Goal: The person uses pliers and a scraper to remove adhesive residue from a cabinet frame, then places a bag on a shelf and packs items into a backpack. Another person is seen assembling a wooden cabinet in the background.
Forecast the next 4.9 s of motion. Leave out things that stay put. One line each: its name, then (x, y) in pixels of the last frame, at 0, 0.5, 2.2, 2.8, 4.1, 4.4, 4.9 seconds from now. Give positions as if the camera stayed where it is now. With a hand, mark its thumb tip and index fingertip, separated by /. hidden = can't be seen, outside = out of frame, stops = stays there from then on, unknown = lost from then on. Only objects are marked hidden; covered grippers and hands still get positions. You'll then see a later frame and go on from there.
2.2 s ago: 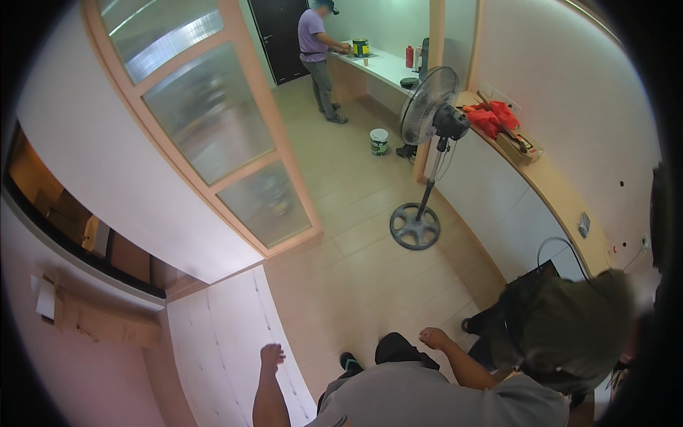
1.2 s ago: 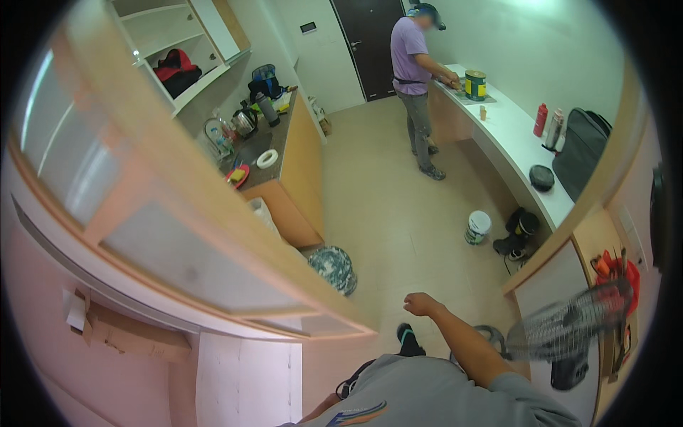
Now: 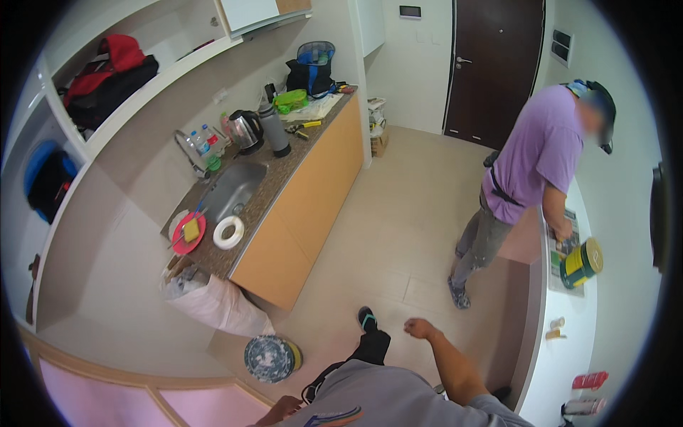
neon yellow, black and blue garment: hidden hidden (306, 81) (309, 79) (318, 98) (309, 104) (313, 105)
left hand: (301, 401)/(303, 402) (352, 221)/(348, 225) (313, 77)/(303, 75) (317, 72)/(314, 75) (317, 78)/(314, 83) (305, 84)/(303, 87) (309, 87)/(309, 87)
right hand: (403, 329)/(404, 326) (441, 294)/(439, 296) (347, 61)/(344, 60) (335, 58)/(335, 52) (337, 70)/(335, 64) stops

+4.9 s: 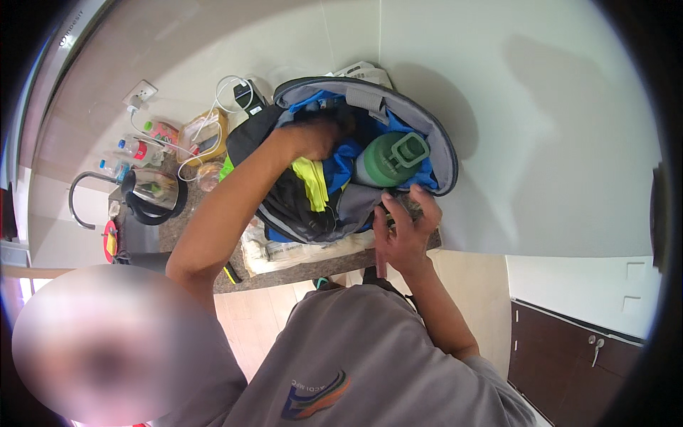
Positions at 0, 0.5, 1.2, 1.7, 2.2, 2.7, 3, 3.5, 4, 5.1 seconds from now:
black and blue backpack: (337, 162) (339, 164) (328, 166) (328, 166) (328, 166) (328, 166) (328, 166) (328, 166) (352, 157) (331, 167)
flat cream-colored packet: hidden hidden (267, 242) (244, 258) (120, 234) (82, 278) hidden hidden hidden hidden
neon yellow, black and blue garment: (312, 184) (319, 186) (304, 174) (304, 174) (304, 174) (304, 174) (304, 174) (304, 174) (304, 174) (318, 214)
left hand: (327, 145)/(340, 136) (329, 153)/(335, 150) (248, 242)/(242, 241) (227, 262)/(228, 261) (115, 244)/(95, 228) (79, 285)/(73, 279) unknown
right hand: (378, 212)/(384, 198) (384, 211)/(396, 196) (386, 199)/(405, 177) (332, 247)/(325, 231) (293, 209)/(282, 194) (128, 50)/(104, 19) (136, 78)/(117, 41) (279, 135)/(283, 113) (347, 127)/(344, 122) (294, 148)/(298, 134)

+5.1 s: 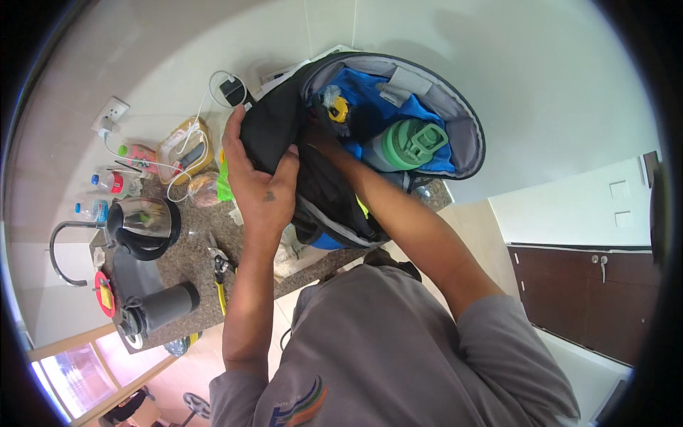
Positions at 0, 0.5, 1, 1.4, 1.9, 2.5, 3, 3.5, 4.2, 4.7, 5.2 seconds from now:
black and blue backpack: (347, 147) (341, 159) (344, 149) (359, 159) (344, 171) (339, 173) (337, 176) (346, 168) (361, 146) (339, 178) (335, 159)
neon yellow, black and blue garment: (339, 197) (332, 185) (326, 175) (340, 187) (321, 226) (328, 233) (334, 231) (334, 231) (334, 231) (334, 231) (344, 210)
water bottle with green lid: (406, 145) (406, 145) (406, 145) (406, 145) (406, 145) (406, 145) (406, 145) (406, 145) (406, 145) (406, 145) (378, 157)
left hand: (289, 149)/(241, 108) (272, 175)/(230, 136) (280, 159)/(235, 117) (309, 184)/(266, 135) (275, 199)/(230, 165) (279, 195)/(235, 159) (277, 201)/(235, 164) (294, 200)/(254, 169) (310, 171)/(272, 129) (280, 186)/(239, 150) (336, 205)/(348, 159)
right hand: (291, 140)/(290, 125) (323, 125)/(329, 120) (316, 126)/(329, 122) (320, 125)/(347, 114) (301, 177)/(299, 170) (300, 208)/(286, 195) (312, 152)/(326, 108) (299, 142)/(315, 130) (329, 127)/(338, 121) (363, 196)/(349, 169) (395, 145)/(374, 125)

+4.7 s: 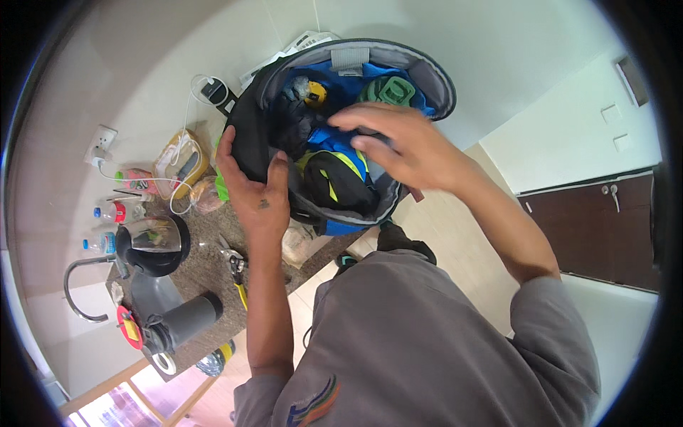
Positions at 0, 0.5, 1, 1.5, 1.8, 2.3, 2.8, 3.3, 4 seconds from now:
black and blue backpack: (333, 137) (327, 128) (329, 110) (342, 96) (345, 95) (346, 122) (335, 119) (330, 138) (329, 135)
neon yellow, black and blue garment: (335, 175) (345, 174) (299, 122) (343, 60) (343, 54) (337, 113) (330, 72) (324, 78) (328, 83)
water bottle with green lid: (388, 95) (367, 114) (386, 107) (398, 83) (399, 57) stops
left hand: (277, 156)/(232, 129) (337, 175)/(339, 127) (295, 87)/(291, 68) (349, 91)/(351, 72) (304, 142)/(268, 139) (283, 171)/(265, 140) (269, 160)/(236, 132) (260, 198)/(204, 158) (272, 197)/(230, 149)
right hand: (359, 148)/(341, 126) (381, 101)/(357, 87) (395, 92)/(373, 86) (405, 77)/(381, 72) (369, 105)/(358, 100) (329, 86)/(330, 84) (317, 135)/(297, 132) (330, 126)/(326, 120) (311, 121)/(314, 110)

